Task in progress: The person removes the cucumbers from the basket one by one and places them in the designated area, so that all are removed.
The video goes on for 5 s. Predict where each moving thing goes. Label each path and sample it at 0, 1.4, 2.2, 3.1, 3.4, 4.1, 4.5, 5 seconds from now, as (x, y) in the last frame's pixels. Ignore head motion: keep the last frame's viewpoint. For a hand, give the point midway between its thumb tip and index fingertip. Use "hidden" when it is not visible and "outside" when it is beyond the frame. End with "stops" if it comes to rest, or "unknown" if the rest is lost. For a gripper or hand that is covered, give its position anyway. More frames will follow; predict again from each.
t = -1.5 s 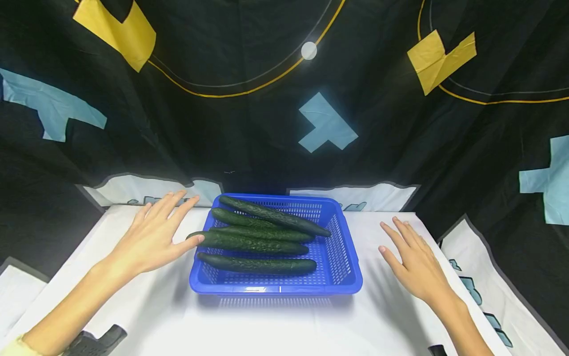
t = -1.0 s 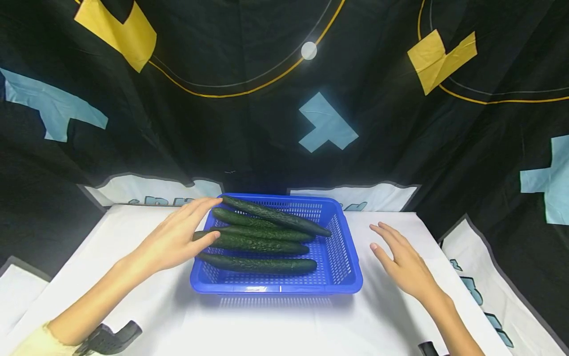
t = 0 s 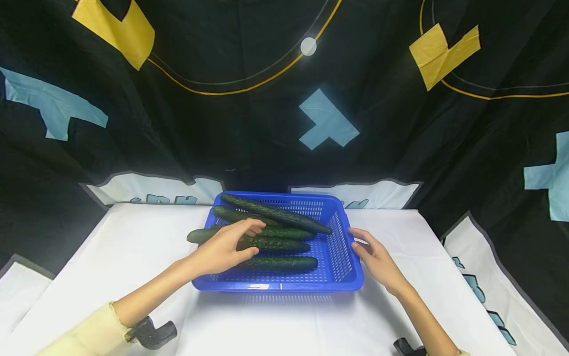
dark green cucumber: (259, 264) (258, 263) (259, 263) (234, 233) (208, 223) (153, 239) (150, 254) (156, 266)
left hand: (255, 237) (266, 262) (269, 262) (246, 228) (214, 217) (161, 216) (154, 229) (159, 239)

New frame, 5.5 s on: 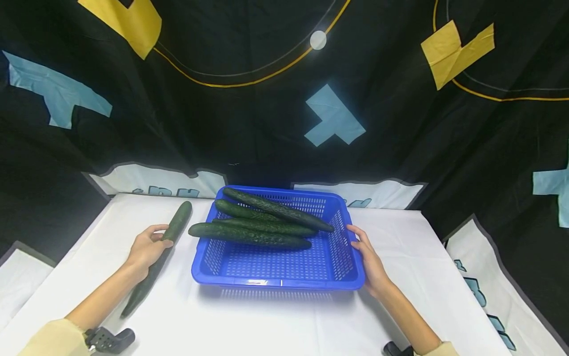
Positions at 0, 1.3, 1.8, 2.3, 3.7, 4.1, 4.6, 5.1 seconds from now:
dark green cucumber: (278, 209) (278, 209) (278, 209) (278, 209) (270, 193) (251, 181) (203, 179) (150, 209)
left hand: (162, 233) (247, 192) (272, 197) (278, 207) (274, 193) (253, 181) (202, 179) (154, 201)

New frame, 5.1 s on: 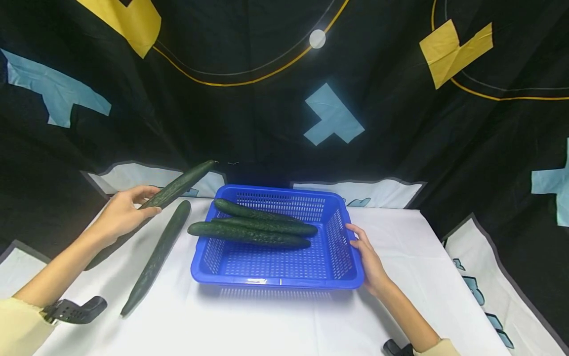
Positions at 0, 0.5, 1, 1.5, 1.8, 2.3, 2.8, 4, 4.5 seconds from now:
dark green cucumber: (149, 208) (131, 239) (137, 254) (139, 256) stops
left hand: (154, 200) (135, 223) (138, 236) (139, 237) (138, 228) (178, 198) (239, 188) (265, 212) (262, 214)

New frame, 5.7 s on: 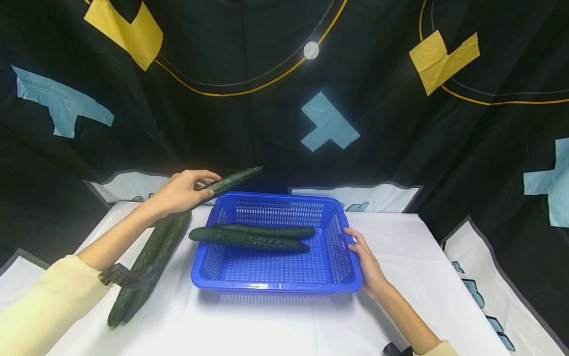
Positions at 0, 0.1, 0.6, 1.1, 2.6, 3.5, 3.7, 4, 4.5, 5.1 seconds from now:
dark green cucumber: (205, 192) (193, 194) (151, 212) (129, 237) (126, 261) (130, 252) stops
left hand: (211, 186) (201, 186) (159, 198) (135, 220) (129, 239) (193, 186) (217, 185) (246, 195) (268, 219) (267, 230)

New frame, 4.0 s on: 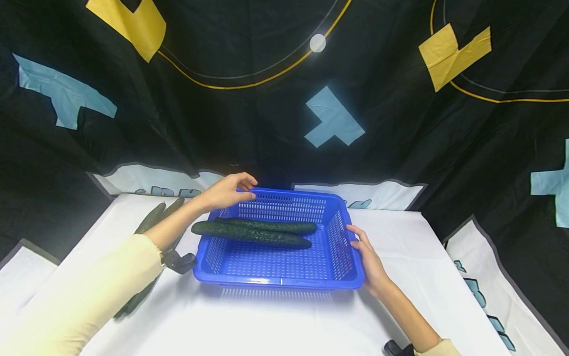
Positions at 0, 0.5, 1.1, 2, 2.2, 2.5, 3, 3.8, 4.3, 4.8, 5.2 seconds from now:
dark green cucumber: (267, 226) (267, 226) (266, 226) (265, 201) (252, 191) (224, 184) (163, 195) (113, 241) (111, 251) stops
left hand: (249, 191) (271, 215) (269, 226) (269, 199) (260, 188) (233, 178) (175, 184) (116, 221) (112, 232) (114, 235) (119, 217)

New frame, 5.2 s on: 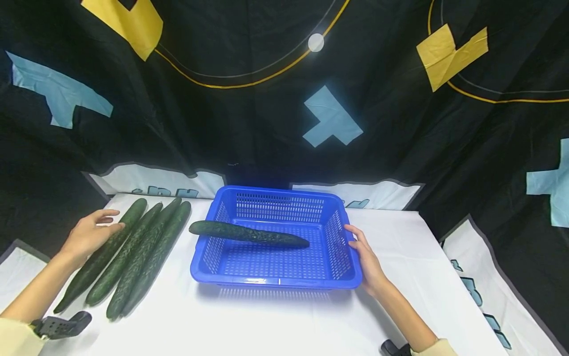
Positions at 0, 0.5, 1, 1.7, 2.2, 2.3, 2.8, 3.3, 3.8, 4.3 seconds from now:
dark green cucumber: (249, 234) (249, 234) (249, 234) (250, 234) (249, 233) (247, 231) (243, 222) (187, 198) (119, 213) (89, 234)
left hand: (116, 217) (193, 197) (250, 219) (250, 234) (250, 232) (250, 230) (247, 221) (194, 195) (121, 205) (92, 223)

